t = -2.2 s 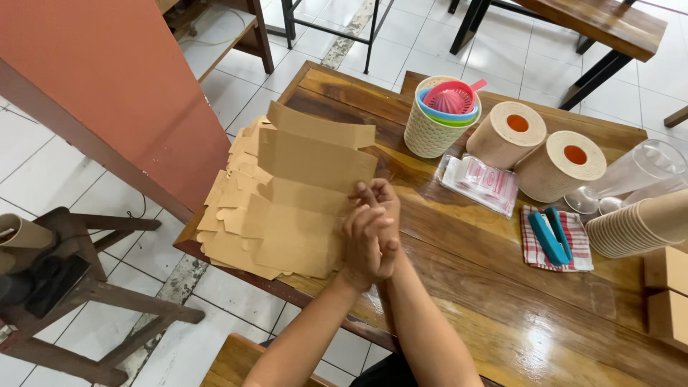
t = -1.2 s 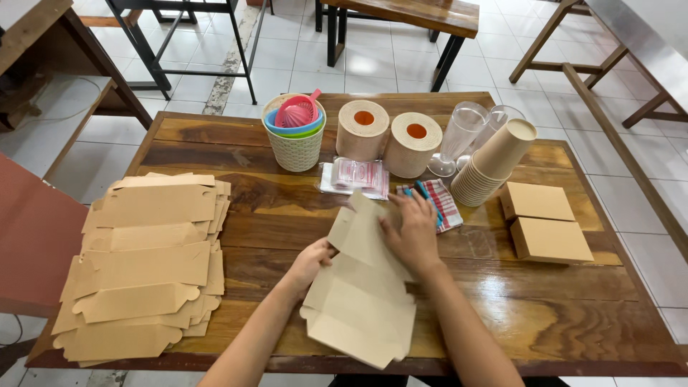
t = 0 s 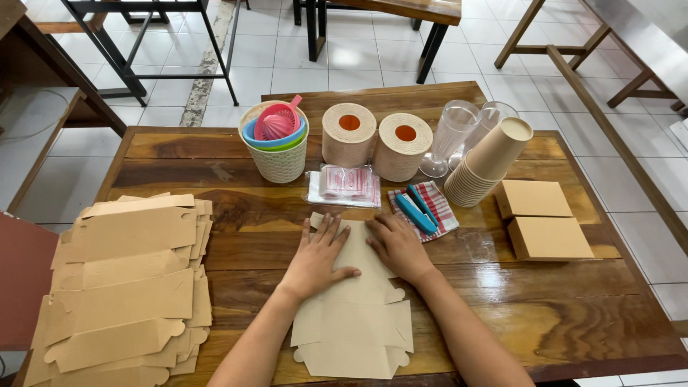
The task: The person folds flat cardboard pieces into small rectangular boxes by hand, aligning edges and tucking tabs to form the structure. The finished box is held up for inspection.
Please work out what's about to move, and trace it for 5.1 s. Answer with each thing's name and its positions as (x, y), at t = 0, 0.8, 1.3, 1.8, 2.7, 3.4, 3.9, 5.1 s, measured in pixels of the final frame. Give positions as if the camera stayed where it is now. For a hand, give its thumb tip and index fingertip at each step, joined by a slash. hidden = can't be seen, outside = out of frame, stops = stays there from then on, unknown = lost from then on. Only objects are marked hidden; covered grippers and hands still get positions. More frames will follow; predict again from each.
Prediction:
left hand: (362, 272)/(348, 229) (319, 241)/(324, 244) (352, 267)/(346, 244) (354, 258)/(352, 235) (367, 266)/(342, 236) (355, 271)/(343, 242) (358, 272)/(343, 242) (330, 247)/(316, 215)
right hand: (370, 241)/(368, 224) (376, 237)/(373, 242) (357, 261)/(354, 242) (364, 253)/(362, 236) (367, 246)/(367, 238) (353, 258)/(347, 240) (366, 258)/(367, 236) (384, 232)/(386, 228)

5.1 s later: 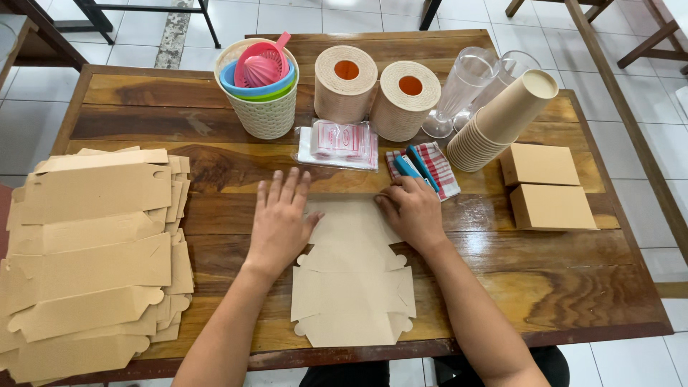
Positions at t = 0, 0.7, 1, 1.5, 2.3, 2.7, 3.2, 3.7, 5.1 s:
brown cardboard box blank: (353, 269) (358, 237) (346, 241) (353, 252) (353, 254) (352, 251) (354, 252) (355, 296) (363, 316)
left hand: (322, 214)/(307, 177) (360, 251)/(357, 222) (372, 276)/(366, 265) (354, 244)/(344, 210) (356, 247)/(336, 209) (356, 246)/(335, 208) (356, 245)/(336, 209) (343, 260)/(337, 259) (350, 278)/(341, 289)
right hand: (381, 198)/(383, 194) (392, 195)/(392, 197) (388, 239)/(379, 232) (353, 229)/(351, 214) (351, 227)/(347, 212) (377, 222)/(377, 216) (370, 221)/(373, 206) (370, 260)/(372, 245) (361, 279)/(366, 282)

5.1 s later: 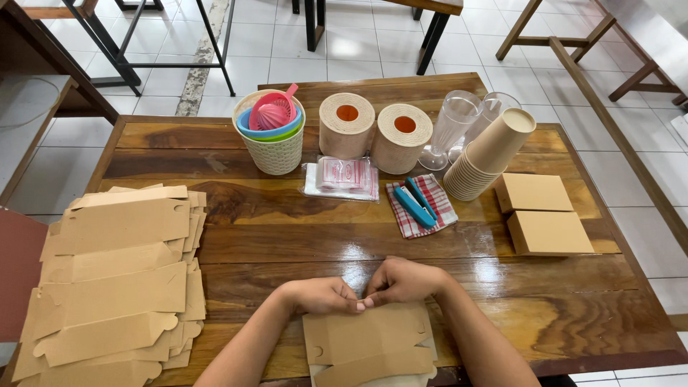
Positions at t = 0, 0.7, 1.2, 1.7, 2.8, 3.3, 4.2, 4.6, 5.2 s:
brown cardboard box blank: (369, 344) (366, 327) (358, 316) (354, 314) (374, 337) (380, 336) (353, 309) (359, 299) (348, 285)
left hand: (356, 306)/(346, 318) (342, 291)/(333, 302) (334, 281)/(322, 292) (327, 273)/(319, 285) (347, 287)/(342, 297) (352, 286)/(351, 292) (327, 269)/(324, 278) (327, 262)/(329, 270) (323, 243)/(330, 242)
right hand: (365, 305)/(370, 308) (380, 279)/(387, 287) (378, 267)/(386, 277) (375, 273)/(383, 281) (369, 291)/(388, 298) (365, 288)/(379, 296) (375, 265)/(383, 274) (379, 251)/(386, 260) (380, 236)/(384, 246)

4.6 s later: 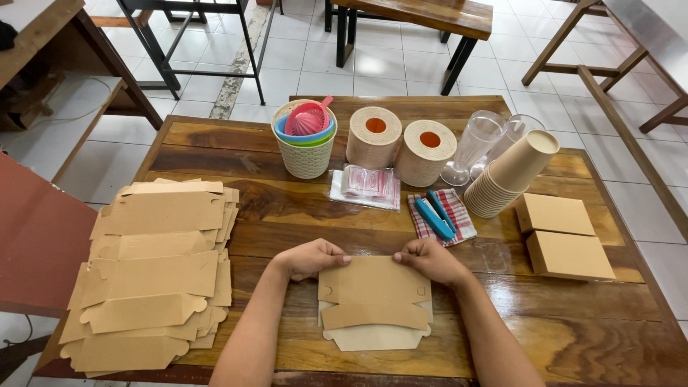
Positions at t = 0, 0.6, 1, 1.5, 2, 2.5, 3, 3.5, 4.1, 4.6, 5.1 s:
brown cardboard box blank: (375, 301) (365, 286) (362, 274) (366, 265) (372, 240) (377, 246) (381, 245) (367, 279) (366, 294) (384, 339) (377, 358)
left hand: (347, 262)/(348, 270) (345, 243)/(351, 243) (331, 229)/(339, 227) (325, 211)/(342, 217) (344, 234)/(340, 221) (383, 288)/(386, 270) (385, 286)/(383, 262) (274, 295)/(338, 292) (362, 269)/(361, 240) (361, 294)/(354, 297) (362, 320)/(357, 326)
right hand: (397, 257)/(403, 266) (399, 242)/(402, 253) (405, 299)/(390, 232) (410, 232)/(409, 241) (398, 237)/(401, 229) (409, 232)/(409, 222) (410, 242)/(408, 230) (431, 316)/(383, 268) (374, 273)/(383, 248) (376, 289)/(382, 287) (383, 317)/(388, 318)

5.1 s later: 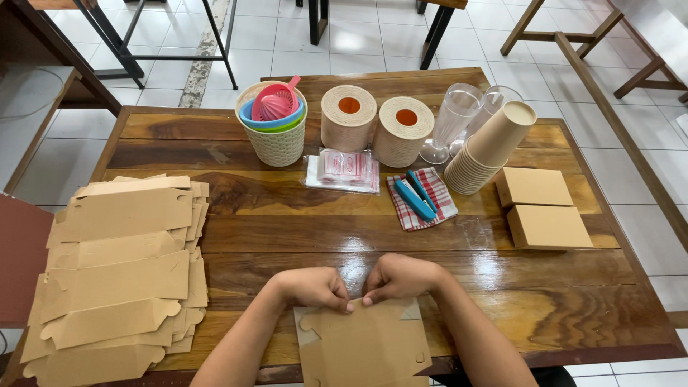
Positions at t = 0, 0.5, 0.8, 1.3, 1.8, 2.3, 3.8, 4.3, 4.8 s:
brown cardboard box blank: (361, 344) (357, 343) (357, 339) (360, 319) (361, 324) (375, 316) (366, 292) (320, 276) (316, 262)
left hand: (345, 307)/(340, 313) (348, 301)/(337, 310) (341, 304)/(330, 311) (325, 281)/(324, 280) (330, 278)/(332, 276) (349, 263)/(346, 265) (337, 246)/(334, 227) (292, 227)/(292, 210) (274, 222)/(276, 212)
right hand: (365, 303)/(371, 304) (364, 300)/(371, 302) (366, 303)/(375, 303) (377, 273)/(386, 279) (371, 281)/(375, 270) (361, 264)/(366, 266) (368, 238)/(376, 244) (353, 287)/(344, 228) (367, 272)/(350, 240)

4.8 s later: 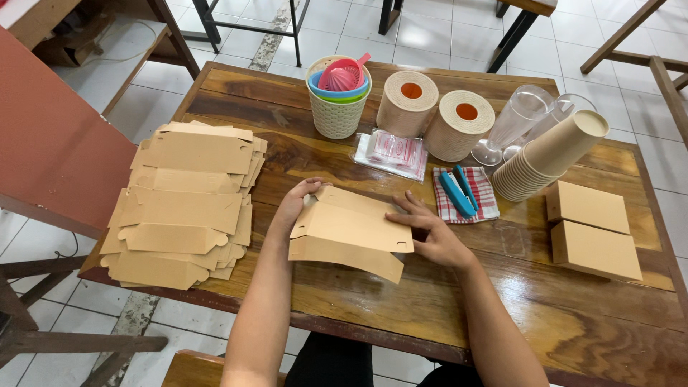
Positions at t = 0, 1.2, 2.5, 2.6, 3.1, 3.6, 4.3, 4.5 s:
brown cardboard box blank: (350, 229) (403, 169) (363, 300) (361, 297) (375, 300) (383, 299) (382, 307) (378, 306)
left hand: (319, 185)/(322, 178) (336, 179)/(363, 176) (392, 230)/(377, 235) (397, 224)/(375, 228) (391, 228)/(371, 233) (386, 229)/(371, 234) (374, 257)/(374, 258) (368, 250)/(368, 253)
right hand: (398, 245)/(387, 215) (442, 193)/(430, 181) (401, 248)/(404, 252) (400, 247)/(403, 252) (405, 252)/(415, 259) (388, 239)/(399, 243) (381, 256)/(387, 258) (397, 252)/(403, 258)

